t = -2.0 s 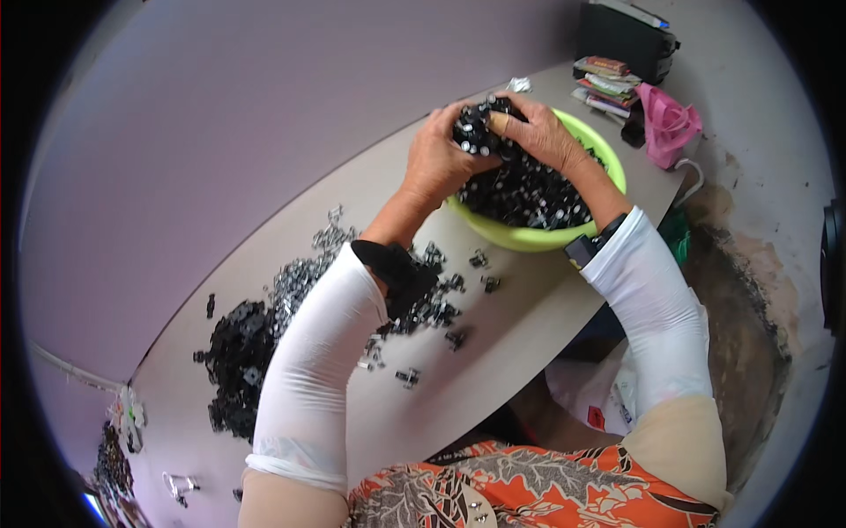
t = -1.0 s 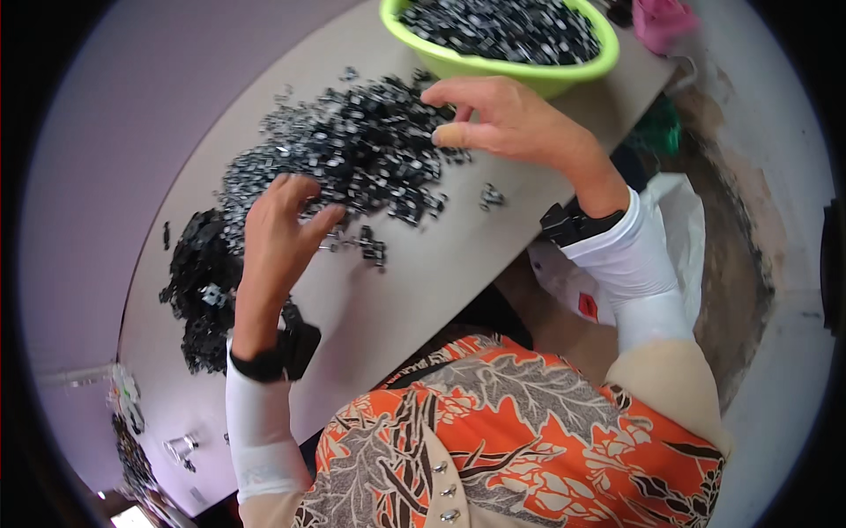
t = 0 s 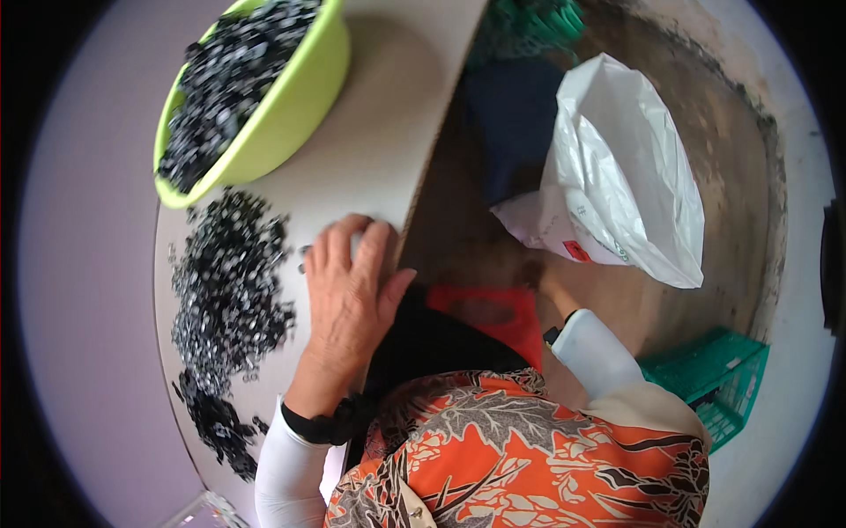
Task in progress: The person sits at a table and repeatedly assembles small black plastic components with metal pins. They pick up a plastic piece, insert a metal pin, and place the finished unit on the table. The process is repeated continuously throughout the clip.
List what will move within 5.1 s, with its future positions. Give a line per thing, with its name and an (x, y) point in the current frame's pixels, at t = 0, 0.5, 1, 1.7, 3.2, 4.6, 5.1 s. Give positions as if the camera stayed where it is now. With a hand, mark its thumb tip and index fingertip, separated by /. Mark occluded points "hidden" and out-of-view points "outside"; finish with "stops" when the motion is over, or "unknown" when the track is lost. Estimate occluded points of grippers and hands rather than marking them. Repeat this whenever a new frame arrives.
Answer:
small black wheeled motor: hidden hidden hidden hidden hidden (346, 250) (189, 331)
left hand: (398, 274)/(384, 224) (413, 234)/(378, 152) (403, 253)/(339, 168) unknown
right hand: (525, 268)/(521, 271) (516, 266)/(516, 266) (554, 221)/(559, 213) (482, 278)/(479, 268) (485, 260)/(487, 257) (406, 260)/(373, 255) (193, 334)/(193, 332)

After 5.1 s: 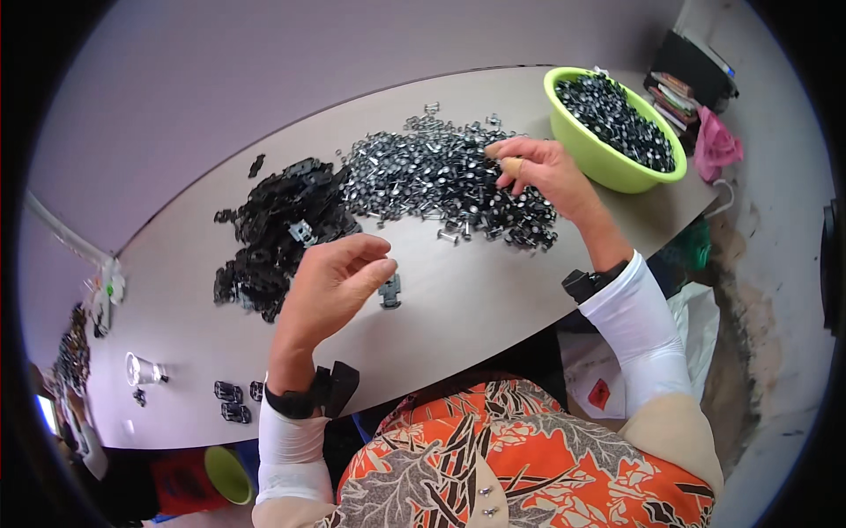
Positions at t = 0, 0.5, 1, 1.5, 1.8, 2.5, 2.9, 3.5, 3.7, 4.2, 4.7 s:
black plastic toy car chassis: (390, 290) (397, 260) (397, 258) (397, 258) (401, 265) (410, 247) (422, 274) (430, 283) (431, 286) (422, 283) (418, 275)
small black wheeled motor: hidden hidden (442, 239) (432, 257) (450, 237) (442, 250) (436, 258) (446, 277) (447, 280) (430, 279) (426, 271)
left hand: (390, 265)/(385, 249) (400, 270)/(386, 256) (397, 236)/(400, 225) (378, 238)/(379, 240) (388, 249)/(386, 239) (400, 242)/(403, 239) (419, 253)/(424, 259) (423, 264)/(431, 271) (426, 264)/(434, 273) (411, 265)/(417, 269) (405, 262)/(415, 265)
right hand: (504, 164)/(492, 162) (458, 236)/(448, 234) (449, 239)/(440, 234) (457, 268)/(447, 265) (444, 256)/(433, 235) (434, 292)/(418, 274) (437, 274)/(422, 249) (447, 297)/(447, 267) (447, 298)/(445, 270) (462, 247)/(461, 241) (455, 254)/(448, 246)

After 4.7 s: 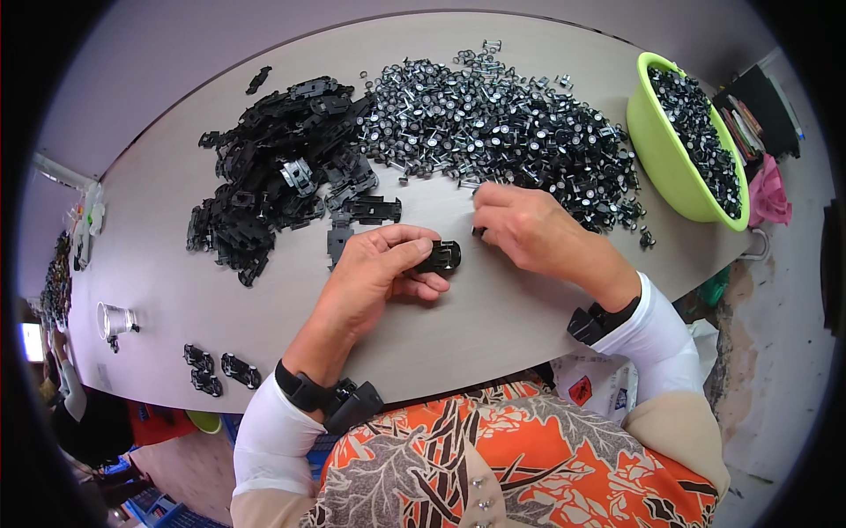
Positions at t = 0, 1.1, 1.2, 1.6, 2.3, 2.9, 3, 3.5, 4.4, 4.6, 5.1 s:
black plastic toy car chassis: (439, 256) (436, 255) (436, 255) (418, 265) (214, 353) (211, 341) stops
black plastic toy car chassis: (338, 244) (338, 244) (338, 244) (338, 244) (338, 244) (347, 232) (352, 229) (399, 228) (380, 225) (395, 232) (407, 257)
small black wheeled motor: hidden hidden hidden hidden hidden (459, 229) (459, 229) (459, 229) (440, 224) (461, 222) (428, 255)
metal axle pin with wheels: (478, 231) (441, 252) (441, 252) hidden hidden hidden hidden hidden hidden hidden hidden
left hand: (427, 241)/(437, 241) (421, 233)/(439, 250) (422, 234)/(439, 252) (439, 267)/(422, 270) (215, 361)/(199, 352) (349, 236)/(332, 228) (365, 234)/(350, 224) (399, 240)/(405, 204) (390, 229)/(383, 220) (401, 234)/(395, 229) (403, 223)/(415, 241)
right hand: (489, 237)/(483, 227) (460, 262)/(452, 256) (460, 262)/(454, 257) (452, 284)/(434, 274) (481, 206)/(478, 201) (472, 171)/(461, 169) (480, 163)/(472, 157) (459, 192)/(452, 182) (447, 231)/(431, 213) (436, 239)/(415, 207) (438, 274)/(415, 242)

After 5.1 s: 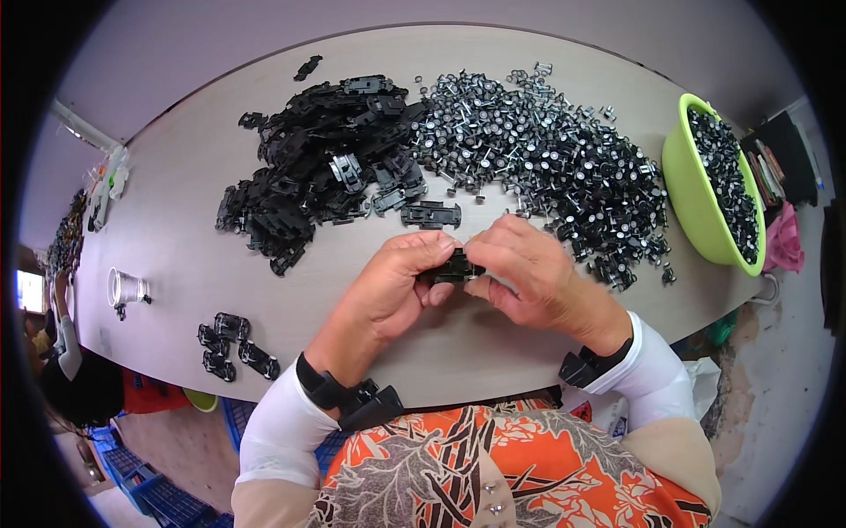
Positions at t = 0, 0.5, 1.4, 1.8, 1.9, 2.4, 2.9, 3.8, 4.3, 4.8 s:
black plastic toy car chassis: (452, 268) (438, 242) (464, 258) (463, 266) (462, 269) (421, 299) (226, 340) (253, 340) stops
black plastic toy car chassis: (431, 214) (431, 214) (431, 214) (431, 214) (431, 214) (431, 214) (431, 214) (423, 226) (444, 250) (466, 267)
small black wheeled motor: (472, 268) (450, 238) hidden hidden hidden hidden hidden hidden hidden hidden
small black wheeled motor: hidden hidden hidden hidden hidden hidden hidden (474, 222) (490, 231) (481, 267)
metal axle pin with wheels: hidden (510, 216) (471, 256) (469, 264) (467, 267) hidden hidden hidden hidden hidden
left hand: (449, 234)/(458, 252) (429, 222)/(437, 232) (453, 236)/(468, 251) (454, 241)/(465, 259) (455, 245)/(462, 266) (414, 302)/(391, 298) (249, 332)/(230, 312) (415, 212)/(415, 199) (435, 234)/(424, 226) (464, 258)/(464, 255)
right hand: (476, 287)/(464, 254) (533, 243)/(516, 231) (490, 263)/(487, 260) (487, 270)/(479, 270) (486, 273)/(478, 274) (476, 287)/(457, 270) (502, 221)/(498, 213) (479, 225)/(480, 216) (482, 238)/(482, 223) (487, 277)/(464, 241)

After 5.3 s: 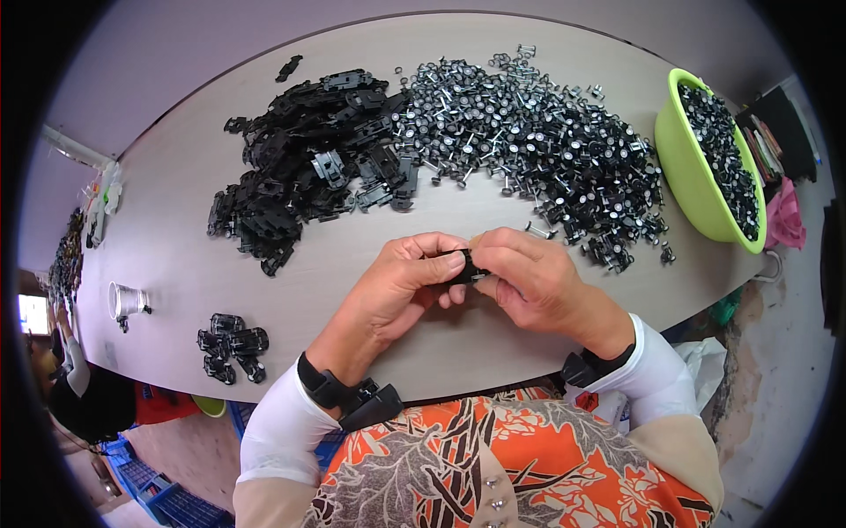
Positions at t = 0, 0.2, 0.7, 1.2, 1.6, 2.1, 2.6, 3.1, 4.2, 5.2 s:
black plastic toy car chassis: (464, 268) (465, 275) (455, 261) (458, 258) (460, 255) (419, 232) (442, 248) (442, 251) (380, 302) (264, 354)
small black wheeled motor: (477, 271) (474, 267) (467, 260) (471, 258) (472, 254) hidden hidden hidden hidden hidden
metal axle pin with wheels: hidden hidden hidden hidden (493, 167) (466, 232) (474, 257) (451, 250) hidden hidden
left hand: (458, 253)/(468, 250) (459, 263)/(465, 259) (450, 249)/(456, 241) (453, 251)/(461, 241) (450, 244)/(457, 236) (403, 211)/(418, 206) (426, 220)/(453, 231) (422, 231)/(448, 242) (407, 310)/(383, 311) (381, 175)/(383, 154)
right hand: (480, 279)/(474, 263) (480, 284)/(471, 266) (549, 180)/(535, 166) (530, 187)/(517, 177) (499, 171)/(489, 156) (491, 258)/(487, 248) (484, 264)/(479, 252) (470, 256)/(463, 252) (442, 333)/(413, 321) (530, 249)/(526, 237)

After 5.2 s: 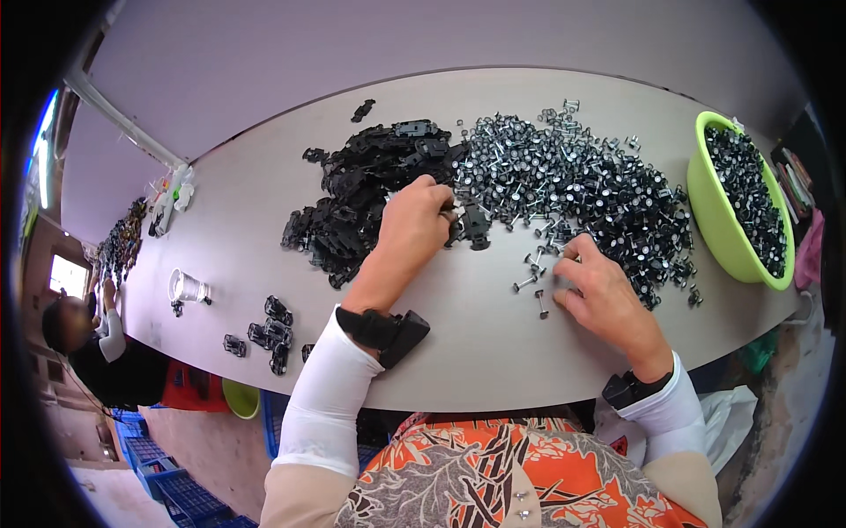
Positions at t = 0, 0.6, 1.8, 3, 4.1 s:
black plastic toy car chassis: (449, 211) (481, 270) (501, 309) (503, 300) (503, 307)
left hand: (442, 214)/(445, 196) (482, 271)/(488, 247) (507, 293)/(510, 300) (499, 287)/(505, 288) (490, 279)/(524, 293)
right hand: (566, 288)/(563, 276) (552, 302)/(541, 280) (520, 322)/(511, 299) (590, 273)/(593, 269) (526, 317)/(520, 310)

